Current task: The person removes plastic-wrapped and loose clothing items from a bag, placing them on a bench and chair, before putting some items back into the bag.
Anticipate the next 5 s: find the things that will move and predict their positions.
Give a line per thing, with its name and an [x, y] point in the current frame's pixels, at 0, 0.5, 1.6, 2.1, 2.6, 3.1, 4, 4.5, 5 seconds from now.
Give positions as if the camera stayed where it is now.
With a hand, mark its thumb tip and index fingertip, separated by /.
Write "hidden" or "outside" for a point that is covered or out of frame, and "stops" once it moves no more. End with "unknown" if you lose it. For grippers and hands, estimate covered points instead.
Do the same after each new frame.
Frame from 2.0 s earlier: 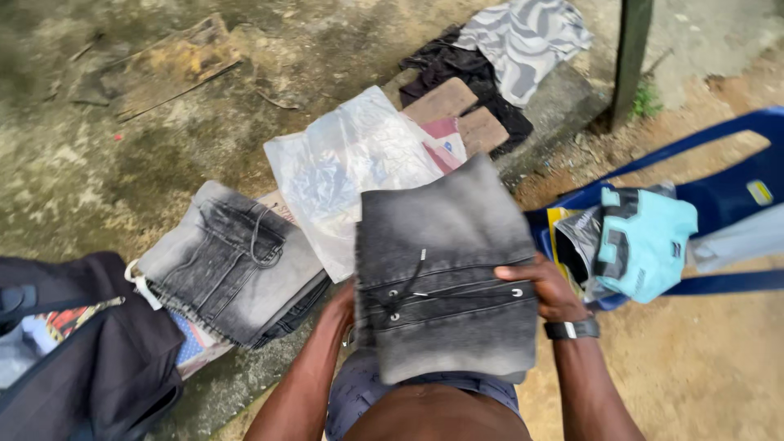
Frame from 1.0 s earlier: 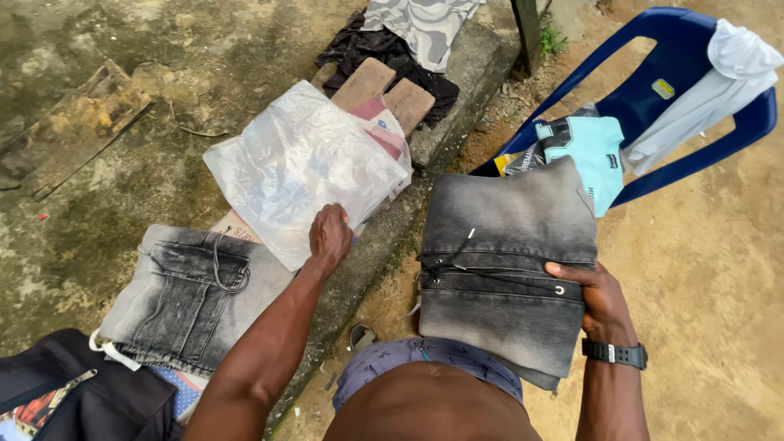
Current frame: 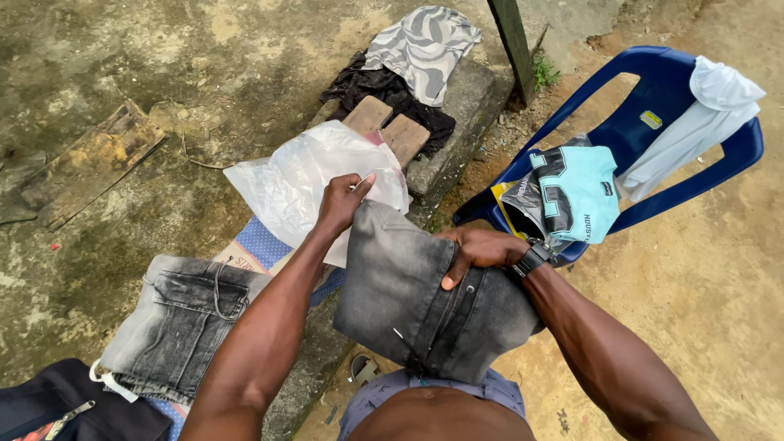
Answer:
folded dark grey denim shorts: [429, 294] [445, 277] [437, 243] [431, 248] [424, 249] [418, 273] [427, 294] [423, 286] [432, 306]
translucent plastic zip bag: [316, 184] [325, 164] [408, 101] [404, 104] [394, 149] [382, 193] [412, 203] [417, 198] [417, 241]
left hand: [373, 178]/[357, 201] [383, 197]/[379, 202] [350, 195]/[354, 196] [334, 179]/[322, 182] [352, 234]/[365, 234] [346, 241]/[360, 243] [385, 259]/[377, 236] [393, 244]/[365, 235] [364, 278]/[374, 283]
right hand: [447, 289]/[423, 251] [446, 254]/[433, 230] [459, 223]/[450, 196] [463, 221]/[454, 190] [475, 199]/[458, 199] [475, 246]/[464, 247] [490, 256]/[486, 264] [482, 245]/[493, 249] [490, 265]/[478, 272]

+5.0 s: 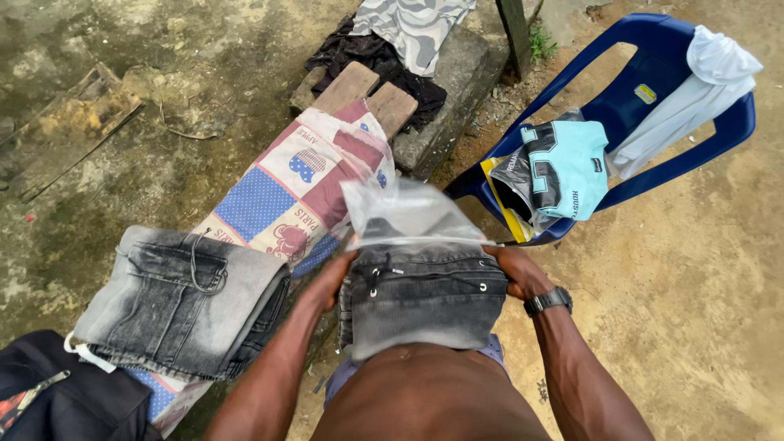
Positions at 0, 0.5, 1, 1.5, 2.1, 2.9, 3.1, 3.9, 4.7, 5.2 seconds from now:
folded dark grey denim shorts: [423, 284] [434, 231] [432, 237] [432, 300] [418, 325] [462, 296] [455, 291] [461, 281] [473, 267] [438, 269]
translucent plastic zip bag: [407, 218] [412, 200] [417, 181] [416, 245] [344, 289] [407, 251] [456, 227] [445, 234] [468, 270] [423, 284]
left hand: [354, 254]/[365, 260] [362, 213]/[368, 210] [347, 221]/[338, 199] [360, 268]/[382, 273] [347, 301]/[348, 292] [366, 292]/[371, 274] [356, 272]/[359, 265] [386, 265]/[381, 272] [412, 273]/[414, 261] [390, 274]/[393, 272]
right hand: [483, 244]/[470, 250] [482, 220]/[484, 198] [507, 205]/[503, 199] [498, 275]/[483, 262] [487, 315]/[483, 299] [514, 265]/[515, 258] [544, 239]/[536, 224] [523, 228]/[516, 223] [519, 203]/[508, 200] [463, 308]/[456, 260]

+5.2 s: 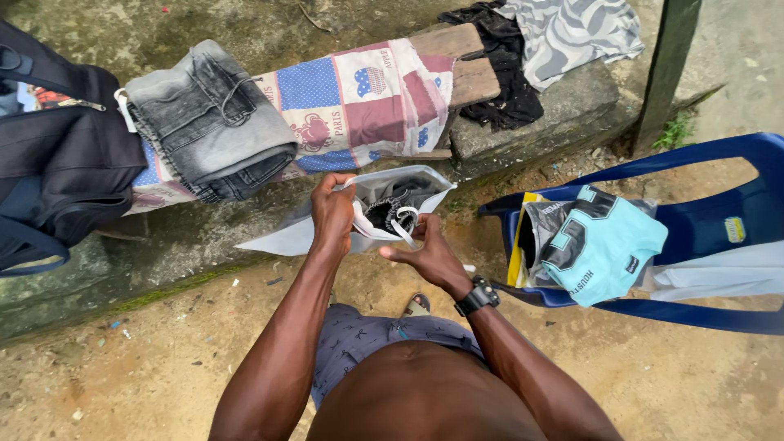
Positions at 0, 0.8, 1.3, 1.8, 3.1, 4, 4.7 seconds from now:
folded dark grey denim shorts: [394, 211] [430, 229] [405, 233] [336, 233] outside outside outside
translucent plastic zip bag: [374, 214] [387, 227] [393, 230] [327, 226] outside outside outside
navy duffel bag: [61, 147] [61, 147] [61, 147] [61, 147] [61, 147] [61, 147] outside
left hand: [352, 184]/[356, 183] [382, 197]/[383, 197] [360, 200]/[363, 196] [244, 211]/[250, 205] outside outside outside
right hand: [389, 257]/[418, 222] [387, 216]/[382, 220] [450, 200]/[442, 185] [419, 198]/[413, 198] outside outside outside

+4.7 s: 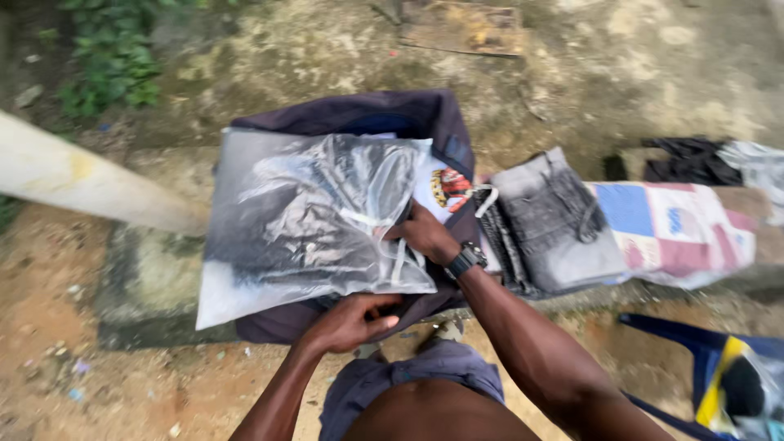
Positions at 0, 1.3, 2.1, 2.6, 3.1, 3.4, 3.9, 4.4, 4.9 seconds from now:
folded dark grey denim shorts: [321, 214] [322, 198] [345, 195] [352, 206] [321, 209] [323, 225] hidden hidden hidden
translucent plastic zip bag: [316, 220] [318, 195] [345, 192] [352, 206] [319, 208] [323, 225] hidden hidden hidden
left hand: [396, 319]/[384, 297] [245, 293]/[225, 278] [251, 246]/[246, 255] [274, 191]/[263, 183] [244, 187]/[229, 176] [337, 221]/[309, 190] [685, 377]/[679, 357] outside outside
right hand: [381, 231]/[388, 193] [445, 243]/[451, 230] [294, 188]/[317, 154] [299, 188]/[319, 153] [354, 210]/[368, 170] [437, 274]/[460, 248] outside outside outside

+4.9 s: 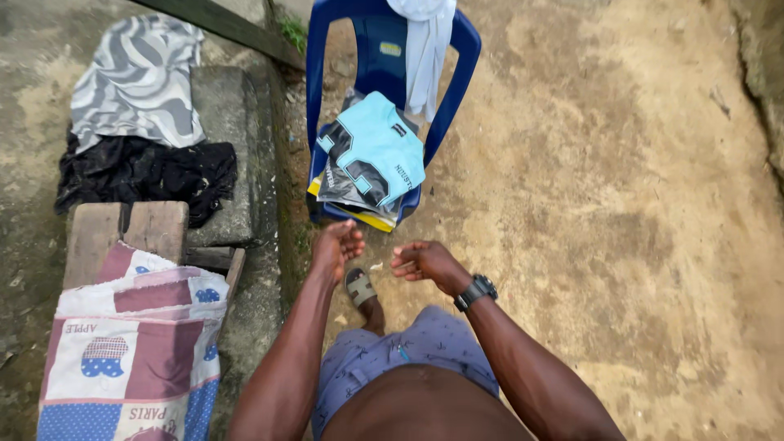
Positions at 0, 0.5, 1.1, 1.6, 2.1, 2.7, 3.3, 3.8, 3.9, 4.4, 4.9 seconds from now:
folded turquoise printed T-shirt: [374, 148] [374, 148] [366, 136] [428, 143] [414, 159] [463, 166] [485, 174] [391, 136] [372, 129] [360, 124] [360, 124]
black garment in labelled plastic bag: [349, 190] [349, 190] [349, 190] [350, 149] [366, 144] [345, 119] [281, 154] [286, 187] [286, 189] [342, 172] [341, 181]
left hand: [348, 225]/[352, 227] [325, 233]/[329, 236] [329, 198]/[327, 210] [318, 168]/[315, 176] [330, 158]/[331, 166] [307, 107]/[315, 112] [246, 150]/[252, 147] [252, 193]/[257, 192] [257, 195]/[260, 193] [292, 178]/[302, 179] [292, 224]/[312, 213]
right hand: [399, 251]/[397, 255] [389, 195]/[389, 212] [396, 140]/[394, 138] [431, 136]/[432, 133] [424, 143]/[424, 142] [508, 146]/[498, 140] [476, 168]/[480, 160] [412, 130]/[408, 123] [403, 138]/[398, 138] [394, 149]/[379, 132] [386, 118]/[370, 116]

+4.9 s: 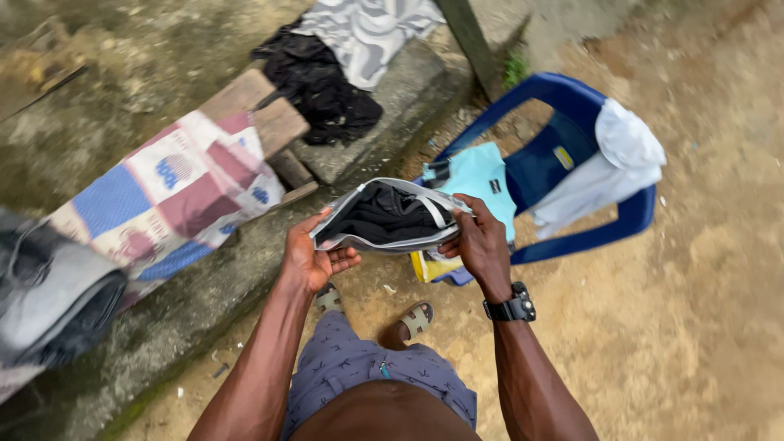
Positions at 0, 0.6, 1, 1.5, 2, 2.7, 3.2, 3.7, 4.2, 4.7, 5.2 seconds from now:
folded light grey cargo denim shorts: [51, 292] [51, 292] [51, 292] [51, 292] [51, 292] [28, 275] [88, 263] [320, 211] [460, 189] [449, 205] [449, 205]
black garment in labelled plastic bag: [390, 217] [166, 166] [135, 166] [127, 164] [149, 153] stops
left hand: [320, 212]/[343, 219] [7, 212]/[44, 212] [89, 260]/[99, 265] [53, 286]/[54, 281] [78, 292]/[77, 283] [73, 347]/[88, 334] [76, 256]/[102, 244] [310, 205]/[322, 203] [399, 187]/[402, 186] [236, 240]/[248, 242] [92, 231]/[109, 232]
right hand: [459, 211]/[452, 197] [186, 165]/[166, 151] [190, 216]/[191, 215] [128, 227]/[146, 219] [84, 266]/[109, 256] outside [69, 276]/[88, 252] [379, 259]/[367, 252] [484, 234]/[481, 244] [317, 235]/[309, 215] [130, 231]/[140, 223]

